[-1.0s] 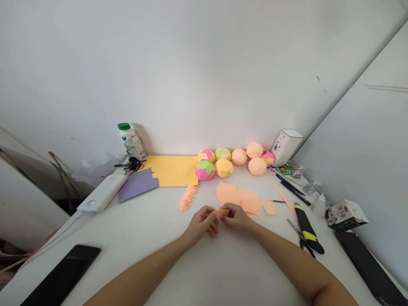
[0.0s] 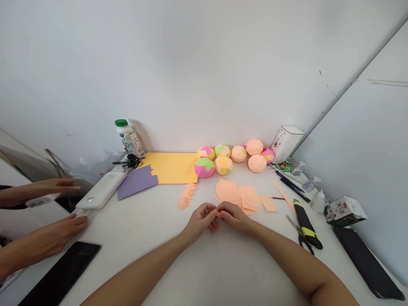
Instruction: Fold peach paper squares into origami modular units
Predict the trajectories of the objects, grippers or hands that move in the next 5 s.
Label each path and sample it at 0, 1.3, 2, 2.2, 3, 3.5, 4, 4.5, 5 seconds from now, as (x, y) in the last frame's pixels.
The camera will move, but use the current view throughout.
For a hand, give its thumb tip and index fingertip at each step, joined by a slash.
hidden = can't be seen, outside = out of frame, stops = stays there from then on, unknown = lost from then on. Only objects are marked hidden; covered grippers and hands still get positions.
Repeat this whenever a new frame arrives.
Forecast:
peach paper square: (219, 214) (215, 208) stops
right hand: (222, 213)/(217, 215) (219, 219)/(218, 212) (221, 212)/(223, 216) (220, 213)/(223, 216) (221, 212)/(222, 209) (220, 213)/(221, 208) (220, 213)/(222, 209) (220, 213)/(223, 206) (220, 210)/(225, 216)

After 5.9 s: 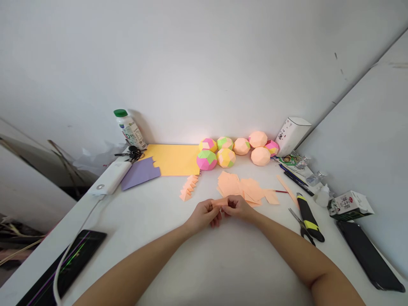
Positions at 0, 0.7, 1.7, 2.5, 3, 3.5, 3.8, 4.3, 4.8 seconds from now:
right hand: (222, 208)/(225, 210) (227, 204)/(229, 204) (226, 204)/(225, 206) (224, 207)/(229, 202) (223, 205)/(226, 206) (225, 209)/(226, 201) (228, 204)/(229, 195) (225, 205)/(225, 208) (226, 203)/(226, 205)

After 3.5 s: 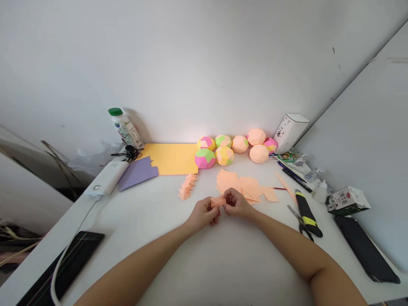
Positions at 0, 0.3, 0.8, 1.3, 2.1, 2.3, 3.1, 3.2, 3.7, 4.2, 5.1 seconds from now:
left hand: (219, 208)/(218, 211) (218, 208)/(215, 211) (217, 209)/(217, 210) (216, 204)/(214, 206) (214, 200)/(212, 202) (214, 196)/(211, 202) (217, 203)/(212, 203) (218, 205)/(216, 203) (221, 205)/(220, 205) (216, 198)/(213, 203) (216, 198)/(215, 202)
right hand: (224, 207)/(225, 199) (227, 202)/(228, 194) (224, 204)/(224, 206) (225, 201)/(225, 204) (224, 202)/(225, 205) (223, 205)/(225, 207) (224, 197)/(222, 192) (225, 197)/(223, 193) (229, 200)/(220, 196) (225, 199)/(226, 200) (224, 201)/(227, 202)

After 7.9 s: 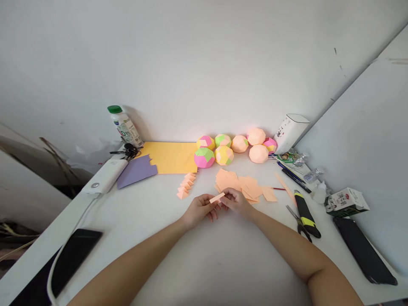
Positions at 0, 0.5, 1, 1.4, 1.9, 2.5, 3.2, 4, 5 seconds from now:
right hand: (221, 198)/(221, 197) (220, 196)/(222, 203) (221, 195)/(224, 205) (223, 195)/(224, 205) (223, 195)/(225, 205) (221, 198)/(222, 205) (221, 198)/(222, 205) (220, 198)/(221, 205) (220, 206)/(222, 207)

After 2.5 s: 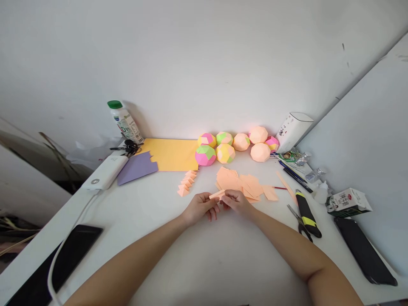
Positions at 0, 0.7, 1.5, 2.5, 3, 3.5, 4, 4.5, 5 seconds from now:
left hand: (220, 197)/(218, 205) (221, 198)/(217, 204) (221, 198)/(217, 204) (220, 205)/(218, 206) (218, 203)/(216, 206) (216, 203)/(212, 204) (216, 197)/(207, 197) (216, 195)/(213, 196) (221, 201)/(219, 204)
right hand: (223, 197)/(223, 204) (222, 197)/(223, 204) (222, 196)/(223, 204) (222, 205)/(223, 206) (224, 199)/(223, 196) (225, 196)/(228, 203) (225, 197)/(228, 198) (224, 200)/(223, 199) (222, 199)/(226, 203)

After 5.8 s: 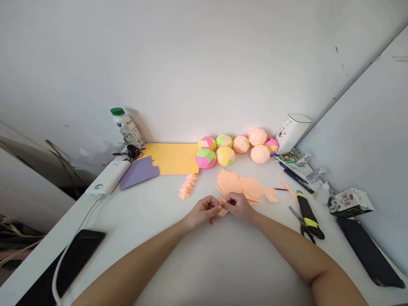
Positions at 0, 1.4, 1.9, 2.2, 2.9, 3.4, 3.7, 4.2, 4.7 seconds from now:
left hand: (222, 207)/(216, 210) (219, 206)/(221, 198) (221, 205)/(225, 202) (222, 205)/(228, 203) (223, 205)/(225, 215) (224, 207)/(226, 212) (221, 203)/(221, 201) stops
right hand: (221, 204)/(231, 206) (223, 203)/(224, 205) (223, 202)/(225, 200) (224, 201)/(224, 201) (224, 203)/(224, 202) (224, 202)/(226, 204) (225, 200)/(227, 200) (223, 200)/(223, 201) (222, 203)/(221, 203)

